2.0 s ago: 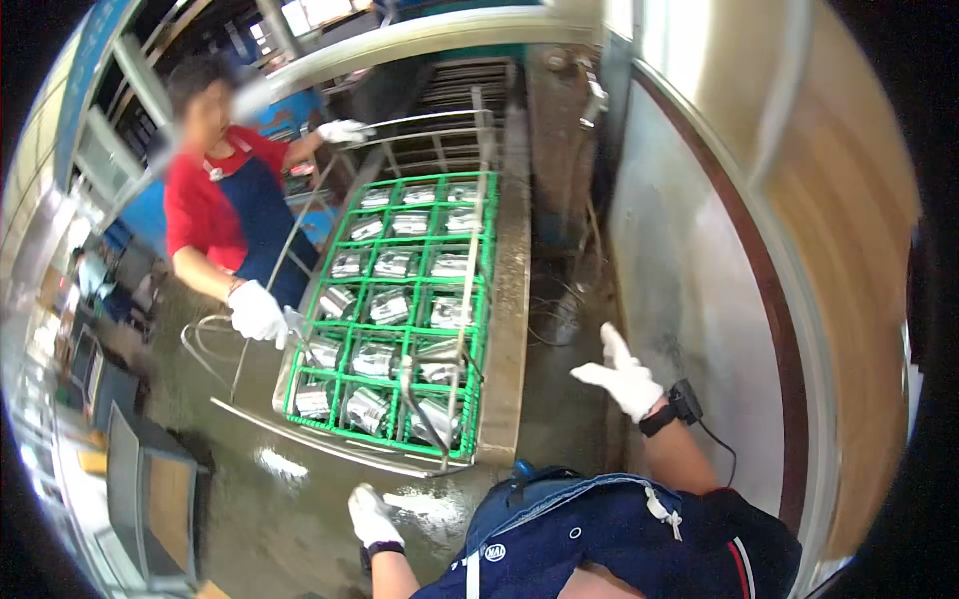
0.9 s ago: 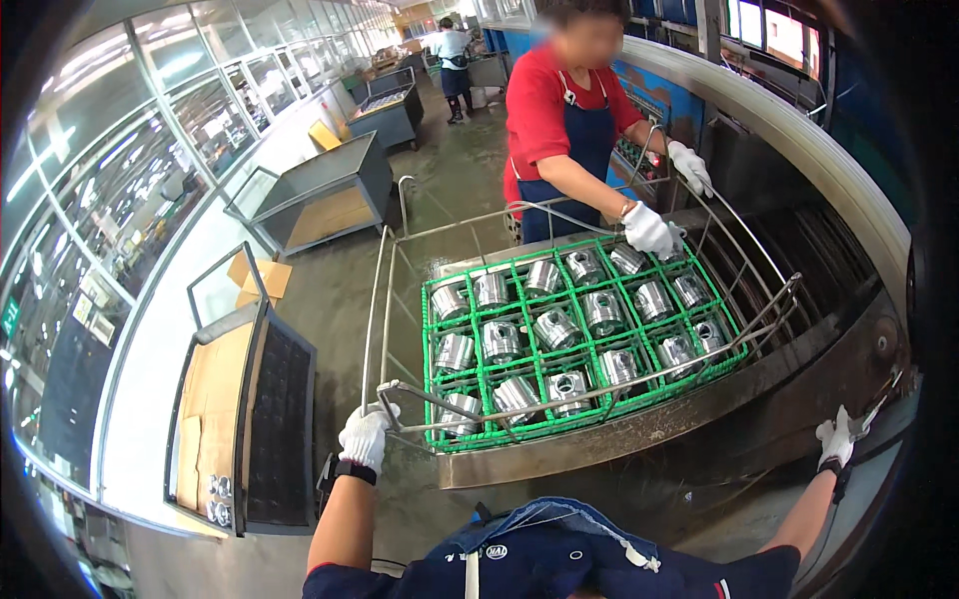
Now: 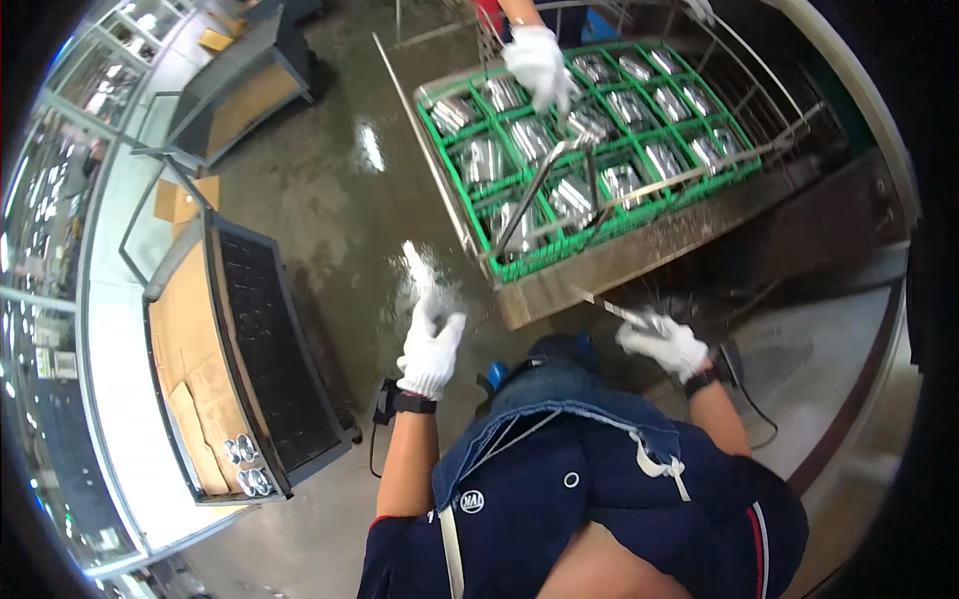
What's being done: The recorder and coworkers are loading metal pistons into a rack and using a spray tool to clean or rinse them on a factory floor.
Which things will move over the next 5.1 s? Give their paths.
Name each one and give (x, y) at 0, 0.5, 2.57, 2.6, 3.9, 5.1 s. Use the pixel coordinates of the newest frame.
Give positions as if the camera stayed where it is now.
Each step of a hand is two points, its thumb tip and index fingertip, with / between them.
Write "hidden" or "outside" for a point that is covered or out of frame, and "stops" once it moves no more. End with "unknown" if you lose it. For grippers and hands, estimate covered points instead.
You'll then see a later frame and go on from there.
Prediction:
metal air spray gun with hose: (641, 320) (561, 317) (756, 233) (752, 235) (658, 272) (575, 162)
left hand: (459, 318)/(431, 291) (420, 434)/(412, 428) unknown
right hand: (628, 338)/(624, 328) (548, 328)/(567, 322) (734, 221)/(734, 222) (733, 225)/(732, 226) (649, 294)/(649, 276) (559, 174)/(562, 181)

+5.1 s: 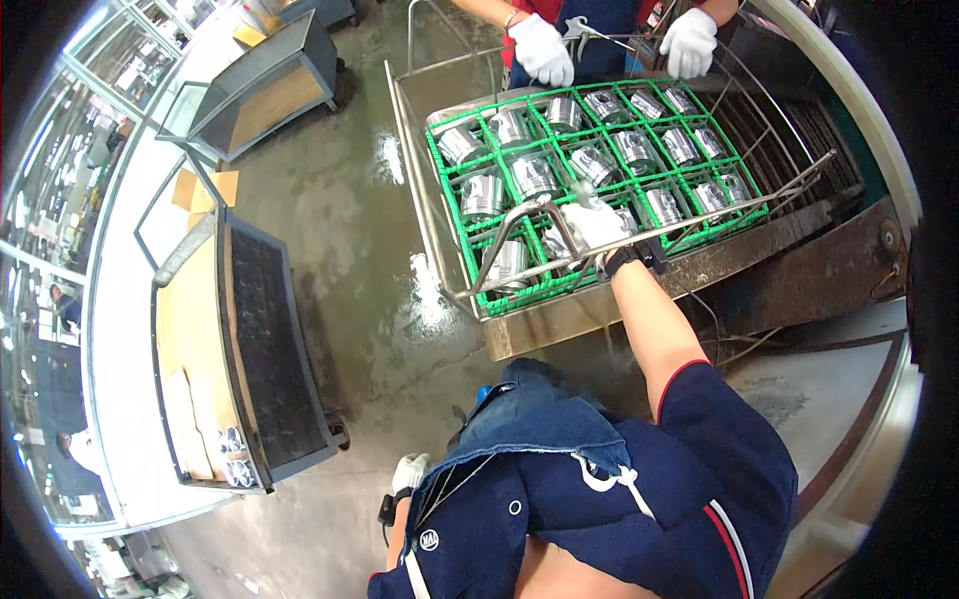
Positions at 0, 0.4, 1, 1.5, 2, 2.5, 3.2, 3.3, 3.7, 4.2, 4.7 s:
metal air spray gun with hose: (583, 196) (571, 211) (685, 307) (579, 331) (751, 314) (776, 257) (774, 227) (773, 222) (771, 202) stops
silver metal piston: (557, 246) (557, 246) (557, 246) (557, 246) (557, 246) (557, 246) (557, 246) (557, 246) (557, 246) (557, 246) (589, 257)
left hand: (427, 455)/(419, 456) (398, 371)/(390, 366) (469, 241)/(466, 212) (463, 251)/(466, 216) (477, 258)/(478, 225) (471, 264)/(454, 230) (503, 256)/(495, 242) (503, 278)/(497, 269) (551, 257)/(548, 258) (507, 266)/(504, 260) (570, 264)/(570, 251)
right hand: (566, 207)/(568, 214) (555, 236)/(554, 238) (667, 316)/(669, 308) (571, 349)/(579, 340) (725, 322)/(737, 305) (769, 266)/(770, 243) (770, 216)/(794, 190) (742, 209)/(757, 183) (685, 209)/(691, 210) (682, 204)/(687, 205) (688, 215)/(693, 216)

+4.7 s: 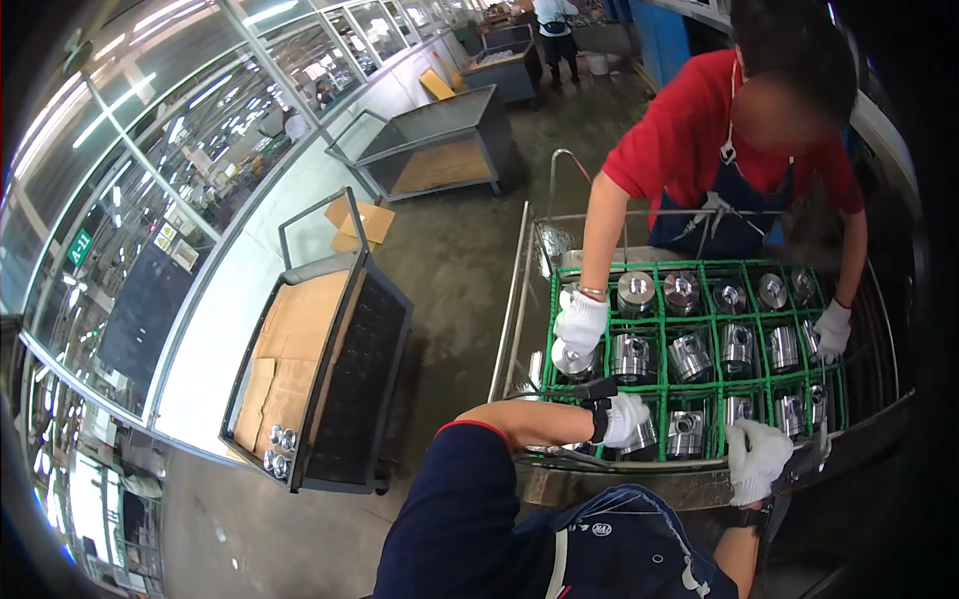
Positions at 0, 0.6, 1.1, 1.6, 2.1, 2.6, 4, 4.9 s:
left hand: (626, 428)/(630, 416) (626, 432)/(651, 397) (636, 406)/(639, 395) (618, 350)/(623, 335) (582, 350)/(575, 351) (581, 352)/(577, 346) (579, 352)/(565, 346) (509, 314)/(517, 281)
right hand: (736, 426)/(743, 426) (734, 415)/(738, 418) (733, 421)/(739, 423) (698, 424)/(709, 413) (692, 441)/(678, 417) (687, 403)/(689, 393) (734, 373)/(736, 374) (807, 449)/(823, 425)

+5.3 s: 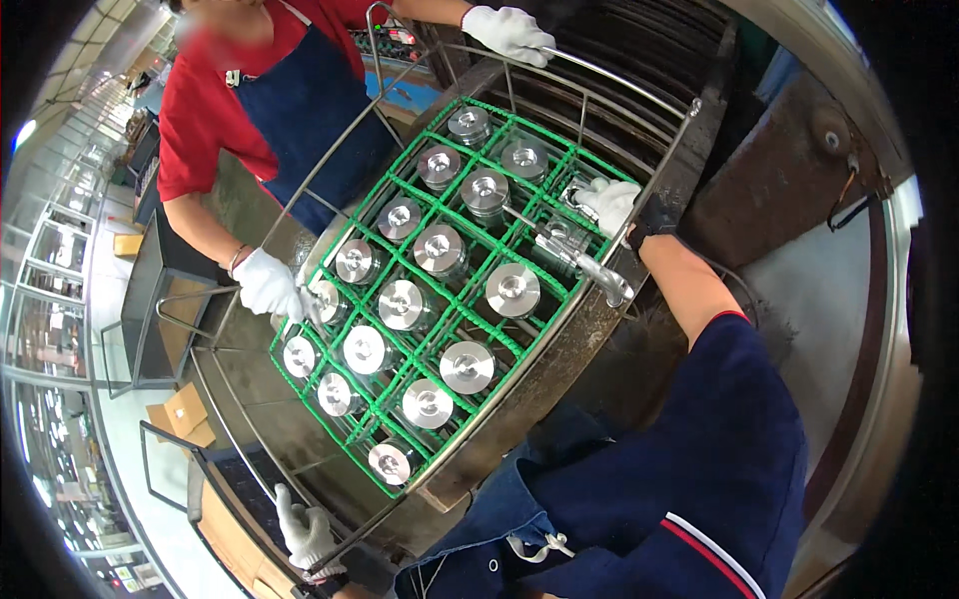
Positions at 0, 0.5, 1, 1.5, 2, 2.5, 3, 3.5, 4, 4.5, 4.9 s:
metal air spray gun with hose: (599, 276) (599, 276) (599, 276) (599, 276) (599, 276) (606, 283) (451, 517) (595, 459) (648, 273) (666, 246) (637, 363)
left hand: (311, 515)/(279, 488) (313, 514)/(287, 495) (319, 498)/(300, 483) (317, 500)/(296, 484) (316, 499)/(300, 485) (320, 484)/(318, 478) (334, 489)/(305, 471) (335, 499)/(310, 480) (297, 490)/(304, 484) (295, 497)/(303, 491) (304, 496)/(296, 483)
right hand: (587, 209)/(585, 196) (579, 192)/(580, 181) (587, 247)/(570, 231) (574, 239)/(572, 229) (583, 216)/(577, 195) (596, 301)/(614, 279) (527, 427)/(509, 399) (620, 413)/(614, 401) (626, 271)/(631, 273) (629, 239)/(629, 240) (622, 351)/(623, 317)

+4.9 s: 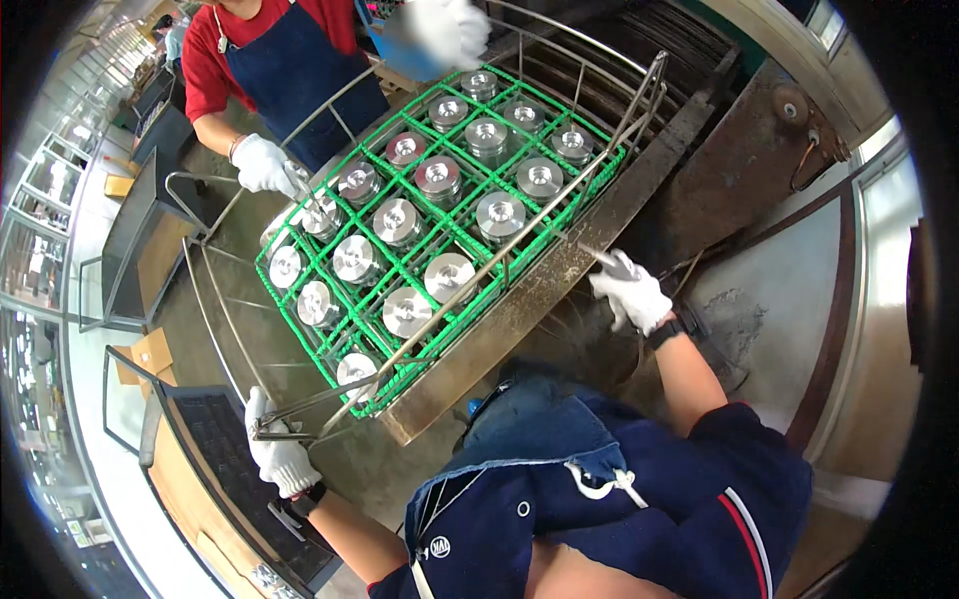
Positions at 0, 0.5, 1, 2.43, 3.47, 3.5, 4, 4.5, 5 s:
metal air spray gun with hose: (613, 265) (589, 218) (599, 261) (490, 327) (518, 361) (532, 350) (611, 252) (409, 200) (316, 239)
left hand: (263, 406)/(258, 392) (275, 405)/(263, 388) (277, 402)/(264, 386) (306, 394)/(280, 374) (290, 399)/(260, 375) (279, 397)/(249, 374) (333, 331)/(327, 319) (342, 308)/(337, 306) (324, 308)/(322, 307)
right hand: (597, 281)/(599, 256) (564, 228)/(565, 217) (575, 282)/(574, 263) (493, 357)/(490, 341) (515, 381)/(513, 368) (531, 376)/(527, 362) (597, 282)/(611, 277) (434, 227)/(446, 216) (318, 261)/(327, 247)

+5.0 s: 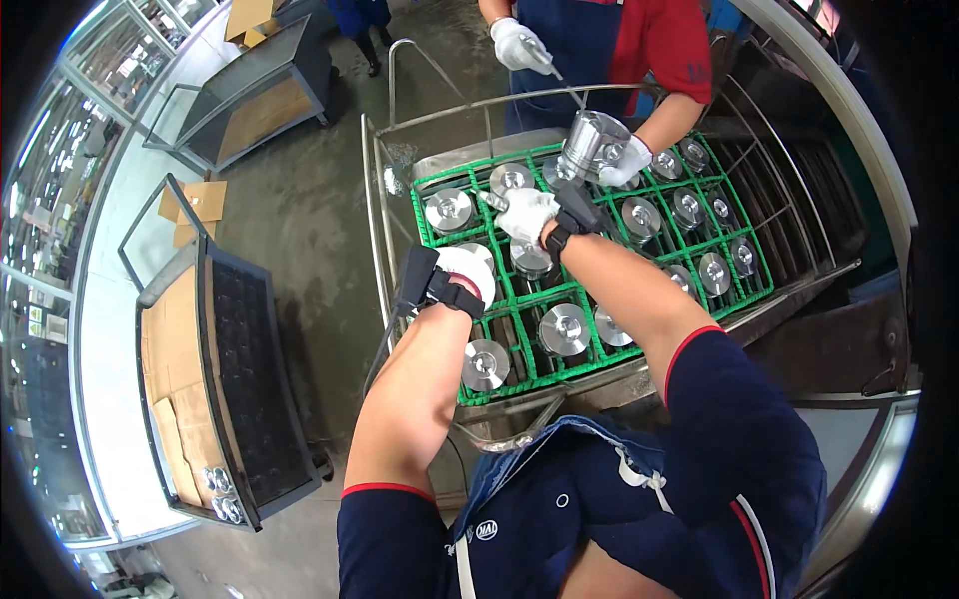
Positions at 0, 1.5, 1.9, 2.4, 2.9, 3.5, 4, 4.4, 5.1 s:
metal air spray gun with hose: (496, 202) (480, 207) (504, 256) (722, 361) (687, 440) (690, 421) (680, 399) stops
silver metal piston: (484, 365) (484, 365) (484, 365) (491, 362) (490, 359) (593, 283) (579, 294) (593, 298) (601, 224)
left hand: (479, 278)/(471, 274) (488, 291)/(480, 279) (481, 292)/(477, 288) (482, 372)/(483, 343) (481, 379)/(481, 309) (551, 326)/(534, 209) (532, 330)/(548, 223) (531, 327)/(567, 245) (461, 157)/(544, 154)
right hand: (493, 226)/(504, 217) (478, 223)/(486, 221) (512, 279)/(526, 269) (710, 383)/(708, 364) (666, 451)/(667, 449) (675, 439)/(673, 407) (685, 395)/(667, 376) (653, 425)/(655, 386) (652, 417)/(649, 390)

